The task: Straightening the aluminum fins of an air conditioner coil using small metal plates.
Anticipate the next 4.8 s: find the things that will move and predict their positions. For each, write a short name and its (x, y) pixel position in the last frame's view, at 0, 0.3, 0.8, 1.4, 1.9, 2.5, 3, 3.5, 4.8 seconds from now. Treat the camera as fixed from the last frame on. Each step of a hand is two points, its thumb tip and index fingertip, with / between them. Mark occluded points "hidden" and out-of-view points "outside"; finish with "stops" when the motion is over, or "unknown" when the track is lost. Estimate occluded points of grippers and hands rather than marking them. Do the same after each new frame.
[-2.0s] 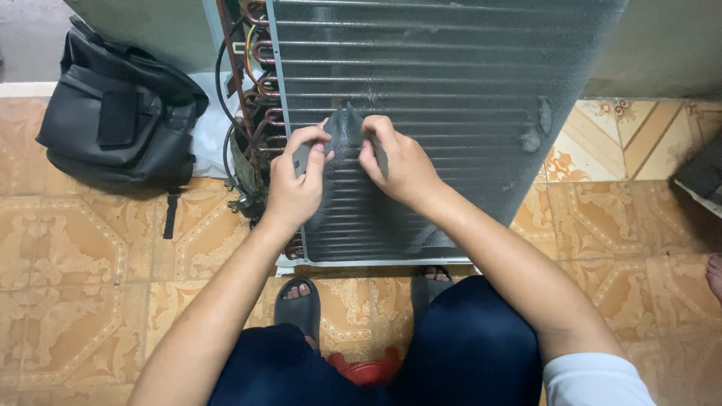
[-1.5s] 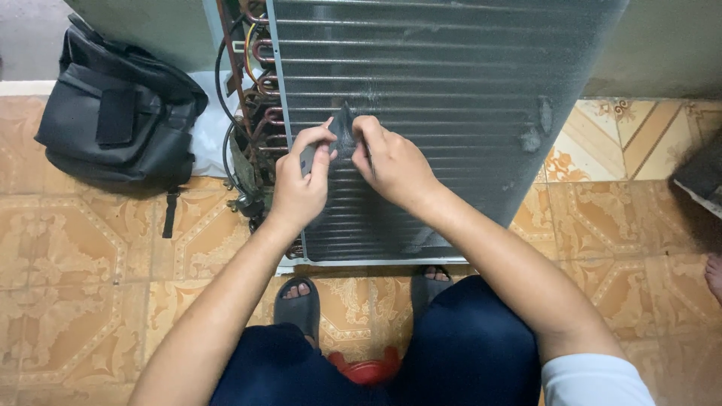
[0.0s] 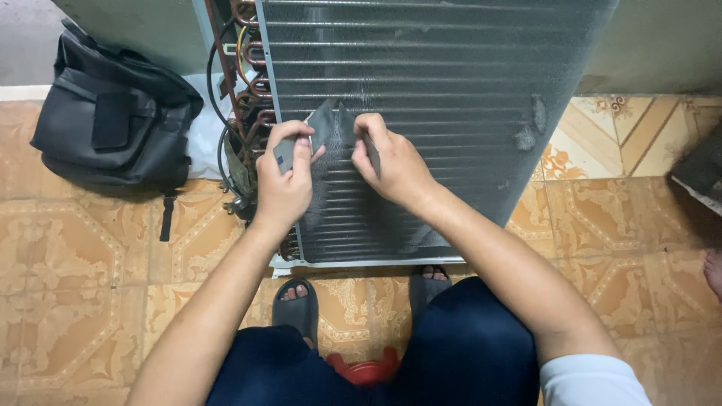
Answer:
left hand: (300, 139)/(312, 133) (306, 140)/(317, 136) (306, 140)/(318, 137) (308, 141)/(320, 137) (310, 141)/(320, 138) (305, 142)/(319, 136) (286, 134)/(298, 128) (301, 139)/(313, 135) (309, 141)/(320, 137)

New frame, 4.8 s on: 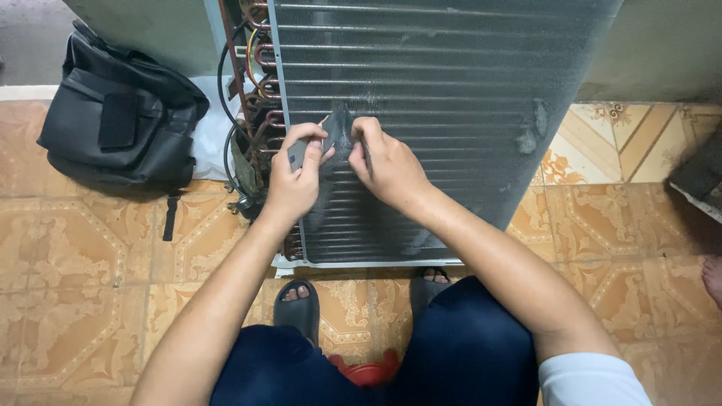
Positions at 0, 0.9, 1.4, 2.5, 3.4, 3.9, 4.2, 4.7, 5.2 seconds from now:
small metal plate with blue mark: (317, 140) (299, 135) (310, 137) (316, 139) (314, 138) (311, 136) (313, 135) (302, 134) (316, 142)
small plain gray metal plate: (359, 140) (366, 139) (362, 140) (361, 140) (361, 140) (359, 138) (360, 138) (401, 118) (505, 110)
left hand: (314, 141)/(326, 137) (295, 135)/(308, 130) (308, 137)/(321, 132) (311, 142)/(325, 138) (307, 142)/(320, 139) (306, 138)/(317, 135) (305, 137)/(318, 134) (296, 132)/(311, 128) (258, 122)/(313, 122)
right hand: (362, 144)/(357, 132) (364, 143)/(363, 131) (363, 144)/(360, 131) (362, 141)/(357, 130) (362, 144)/(357, 130) (360, 143)/(355, 130) (359, 143)/(356, 131) (400, 123)/(402, 107) (526, 88)/(507, 62)

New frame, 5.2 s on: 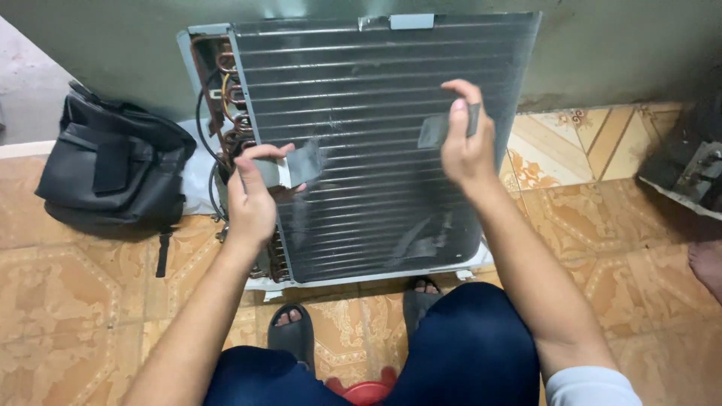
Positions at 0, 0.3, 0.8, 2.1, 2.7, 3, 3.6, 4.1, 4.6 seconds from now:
small metal plate with blue mark: (284, 169) (305, 173) (340, 139) (244, 151) (284, 179) (278, 174) (289, 176) (284, 176) (289, 169)
small plain gray metal plate: (448, 126) (489, 113) (517, 93) (380, 166) (365, 174) (364, 173) (359, 173) (360, 179) (356, 153)
left hand: (229, 155)/(282, 152) (259, 145)/(310, 155) (283, 121)/(324, 119) (233, 152)/(241, 147) (278, 170)/(293, 165) (272, 170)/(285, 164) (292, 179)/(306, 173) (282, 173)/(297, 168) (287, 165)/(303, 156)
right hand: (461, 106)/(443, 87) (504, 88)/(503, 64) (559, 66)/(534, 56) (393, 169)/(382, 158) (357, 172)/(358, 156) (359, 172)/(351, 157) (355, 174)/(349, 163) (354, 180)/(347, 167) (353, 150)/(341, 137)

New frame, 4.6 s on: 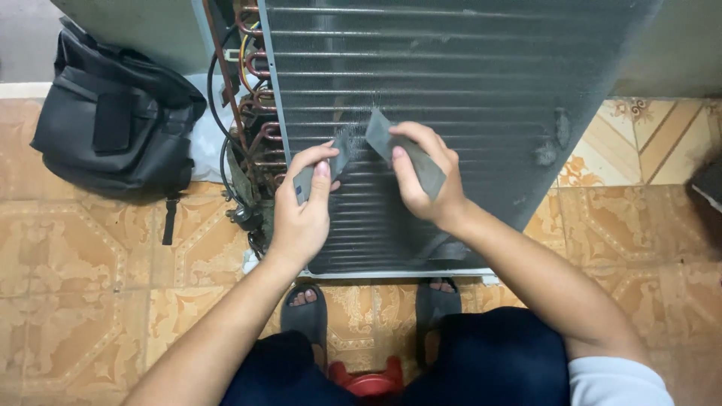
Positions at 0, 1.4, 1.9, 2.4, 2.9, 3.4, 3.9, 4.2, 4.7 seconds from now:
small plain gray metal plate: (404, 152) (401, 164) (396, 166) (391, 166) (388, 167) stops
left hand: (321, 163)/(340, 151) (334, 158)/(350, 152) (326, 156)/(342, 151) (327, 156)/(342, 151) (329, 158)/(344, 153) (342, 164)/(357, 160) (340, 169)/(354, 167) (330, 169)/(345, 166) (324, 162)/(337, 158)
right hand: (400, 148)/(388, 131) (396, 161)/(389, 144) (391, 165)/(382, 149) (385, 167)/(378, 150) (381, 169)/(374, 155) (373, 169)/(368, 153) (375, 169)/(368, 152) stops

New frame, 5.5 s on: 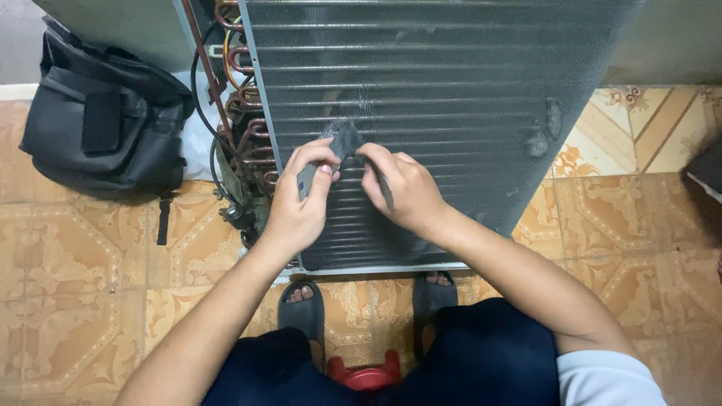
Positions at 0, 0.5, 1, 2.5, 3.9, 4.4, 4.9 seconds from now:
small metal plate with blue mark: (322, 165) (324, 165) (297, 155) (314, 164) (322, 160) (322, 163) (299, 157)
small plain gray metal plate: (373, 166) (359, 168) (372, 164) (385, 167) (374, 165) (374, 167) (381, 163)
left hand: (323, 163)/(338, 160) (325, 167)/(340, 164) (298, 156)/(312, 151) (317, 164)/(333, 160) (323, 164)/(338, 161) (326, 167)/(338, 166) (299, 155)/(313, 148)

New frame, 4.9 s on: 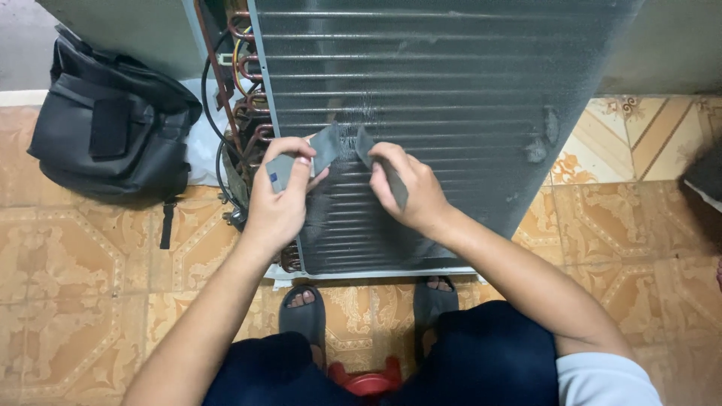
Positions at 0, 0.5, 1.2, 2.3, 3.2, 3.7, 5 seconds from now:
small metal plate with blue mark: (305, 160) (324, 165) (326, 166) (326, 168) (329, 168) (325, 166) (322, 164)
left hand: (305, 159)/(318, 152) (323, 166)/(338, 161) (327, 166)/(342, 164) (329, 170)/(343, 168) (330, 171)/(345, 172) (327, 169)/(342, 168) (322, 167)/(334, 166)

